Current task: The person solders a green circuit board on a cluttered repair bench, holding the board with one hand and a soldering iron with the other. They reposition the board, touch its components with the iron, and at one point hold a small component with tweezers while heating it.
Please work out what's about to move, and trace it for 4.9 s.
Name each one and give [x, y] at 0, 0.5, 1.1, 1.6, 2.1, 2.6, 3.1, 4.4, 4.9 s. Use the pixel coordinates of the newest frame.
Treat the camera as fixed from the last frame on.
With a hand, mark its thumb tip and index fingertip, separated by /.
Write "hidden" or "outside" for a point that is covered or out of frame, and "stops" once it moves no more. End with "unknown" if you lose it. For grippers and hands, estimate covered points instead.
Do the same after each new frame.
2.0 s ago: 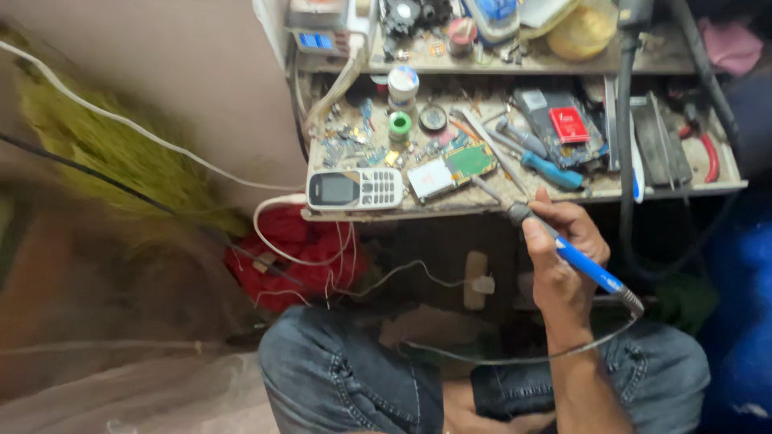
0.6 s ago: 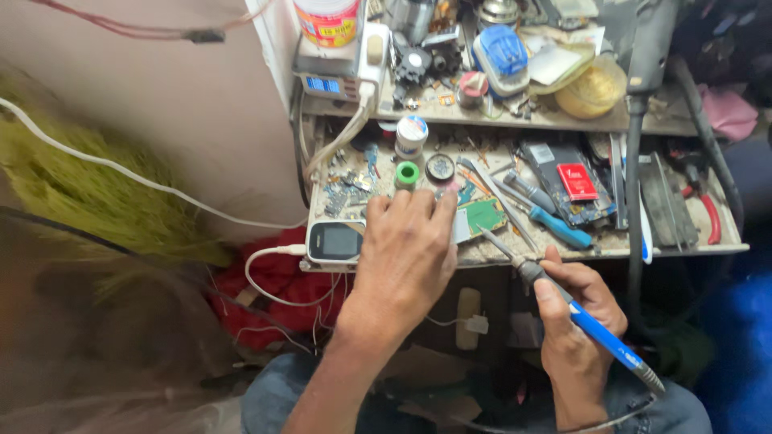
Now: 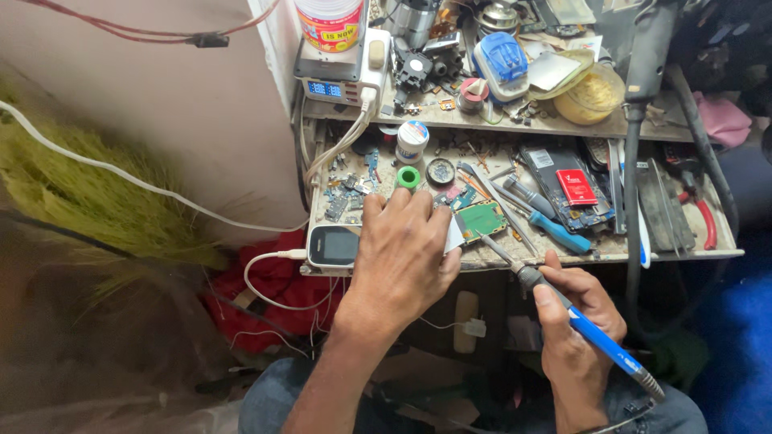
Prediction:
blue soldering iron: [571, 312] [549, 312] [528, 320] [515, 318] [501, 316] stops
green circuit board: [472, 224] [459, 222] [451, 222] [442, 221] [432, 218] stops
small white-backed phone display: [452, 233] [440, 235] [433, 236] [425, 235] [417, 233] stops
left hand: [455, 251]/[441, 227] [443, 252]/[423, 232] [434, 251]/[413, 231] [424, 249]/[405, 228] [411, 246]/[396, 228] [410, 248]/[397, 226] [409, 246]/[395, 223] [406, 245]/[388, 218] [403, 245]/[391, 219]
right hand: [542, 290]/[547, 272] [519, 291]/[526, 273] [500, 293]/[507, 278] [488, 293]/[496, 277] [475, 290]/[483, 276] stops

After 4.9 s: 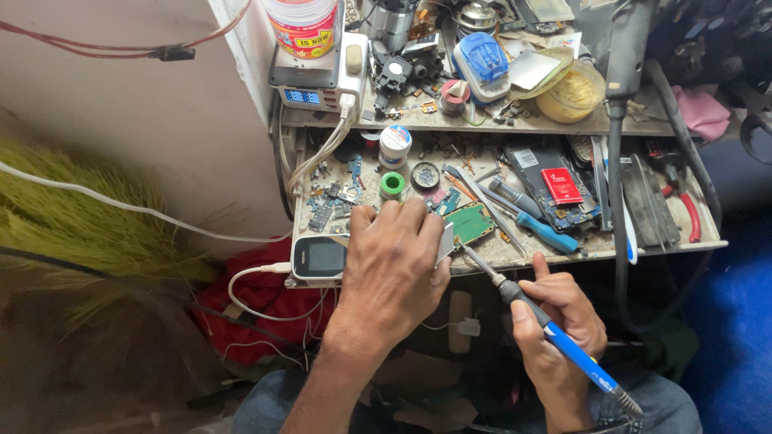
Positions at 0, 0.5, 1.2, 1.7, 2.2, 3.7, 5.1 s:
blue soldering iron: [548, 325] [542, 327] [545, 329] [550, 334] [549, 334] [548, 339] [546, 344]
green circuit board: [461, 227] [457, 231] [455, 232] [453, 237] [454, 238] [454, 244] [451, 250]
small white-backed phone display: [444, 242] [439, 244] [438, 246] [423, 242] [426, 244] [425, 251] [422, 258]
left hand: [444, 260]/[433, 235] [442, 262]/[425, 237] [438, 263]/[424, 241] [428, 258]/[403, 230] [430, 260]/[408, 238] [431, 266]/[406, 245] [428, 273]/[401, 253]
right hand: [517, 300]/[524, 286] [511, 302]/[520, 288] [515, 304]/[522, 289] [519, 307]/[524, 294] [519, 308]/[523, 295] [517, 313]/[521, 298] [514, 318]/[519, 304]

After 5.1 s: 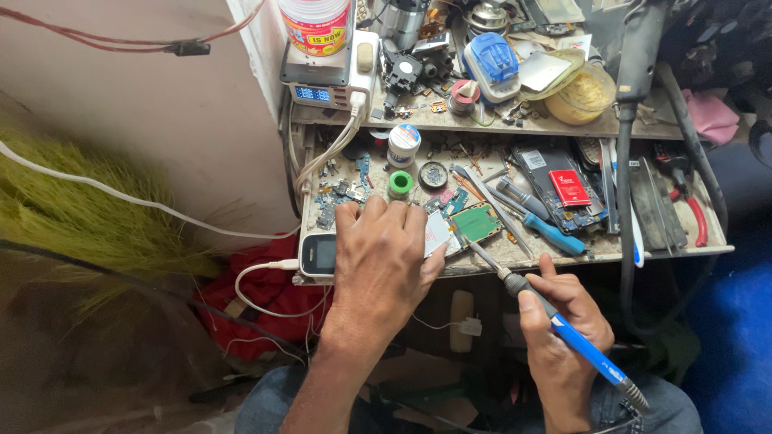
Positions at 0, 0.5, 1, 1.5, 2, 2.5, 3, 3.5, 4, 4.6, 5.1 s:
blue soldering iron: [555, 318] [554, 319] [555, 322] [557, 320] [560, 324] [564, 324] [558, 323] [569, 325] [565, 327] stops

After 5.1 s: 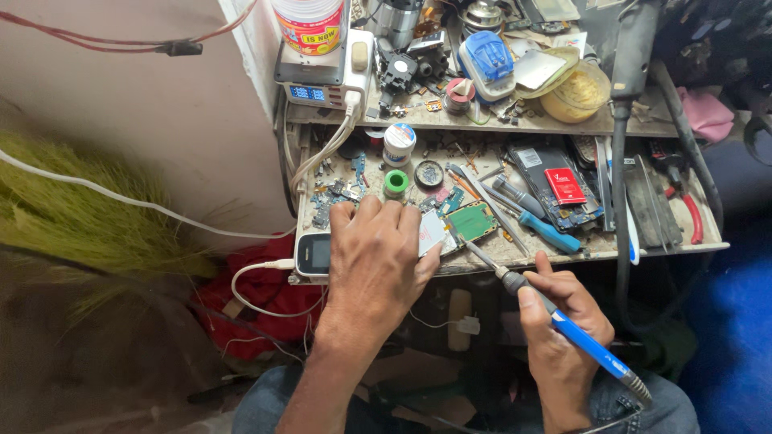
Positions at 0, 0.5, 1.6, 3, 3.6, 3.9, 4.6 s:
blue soldering iron: [555, 315] [582, 317] [615, 315] stops
small white-backed phone display: [432, 233] [435, 235] [466, 276] [461, 277] stops
left hand: [438, 247]/[412, 229] [444, 253]/[422, 219] [470, 267]/[478, 279] [470, 269]/[486, 269] stops
right hand: [524, 289]/[526, 277] [556, 296]/[561, 280] [590, 306]/[584, 289] [580, 307]/[573, 290] stops

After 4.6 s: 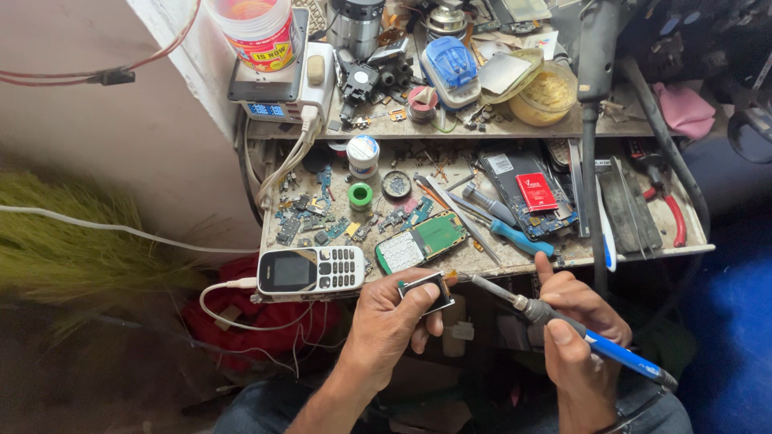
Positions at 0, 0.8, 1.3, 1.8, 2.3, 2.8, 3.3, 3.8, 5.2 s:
blue soldering iron: [583, 334] [581, 335] [585, 335] [583, 334] [585, 328] [594, 316] [553, 293] [555, 278] [550, 276]
green circuit board: [422, 242] [422, 242] [422, 242] [422, 242] [422, 242] [430, 227] [430, 223] [431, 213] [433, 206]
small white-backed phone display: [426, 293] [425, 292] [425, 292] [422, 293] [398, 242] [409, 240] [403, 225] [401, 220] [404, 214]
left hand: [433, 286]/[454, 284] [433, 284]/[453, 282] [433, 286]/[453, 284] [431, 285]/[451, 284] [401, 266]/[389, 215] [411, 261]/[403, 218] [400, 249]/[411, 227] [411, 250]/[417, 225] [402, 242]/[418, 215]
right hand: [551, 322]/[546, 303] [552, 324]/[547, 307] [555, 323]/[550, 304] [554, 324]/[548, 304] [562, 320]/[554, 301] [571, 309]/[565, 290] [524, 282]/[526, 264] [532, 270]/[530, 253] [527, 270]/[527, 253]

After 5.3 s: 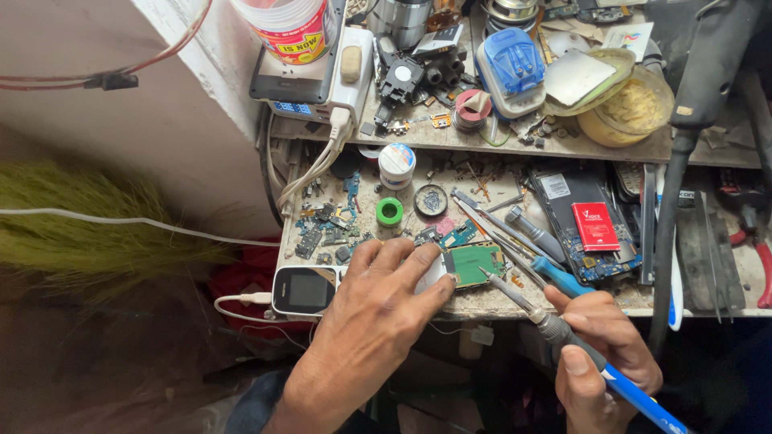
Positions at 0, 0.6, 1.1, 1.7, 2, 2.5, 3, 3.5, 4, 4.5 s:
blue soldering iron: [596, 362] [596, 370] [579, 380] [561, 390] [558, 387] [561, 387] [555, 385] stops
right hand: [570, 349]/[572, 324] [579, 353]/[580, 327] [551, 357]/[558, 337] [532, 364]/[538, 342] [530, 362]/[536, 342] [532, 361]/[538, 344] [528, 359]/[532, 342] stops

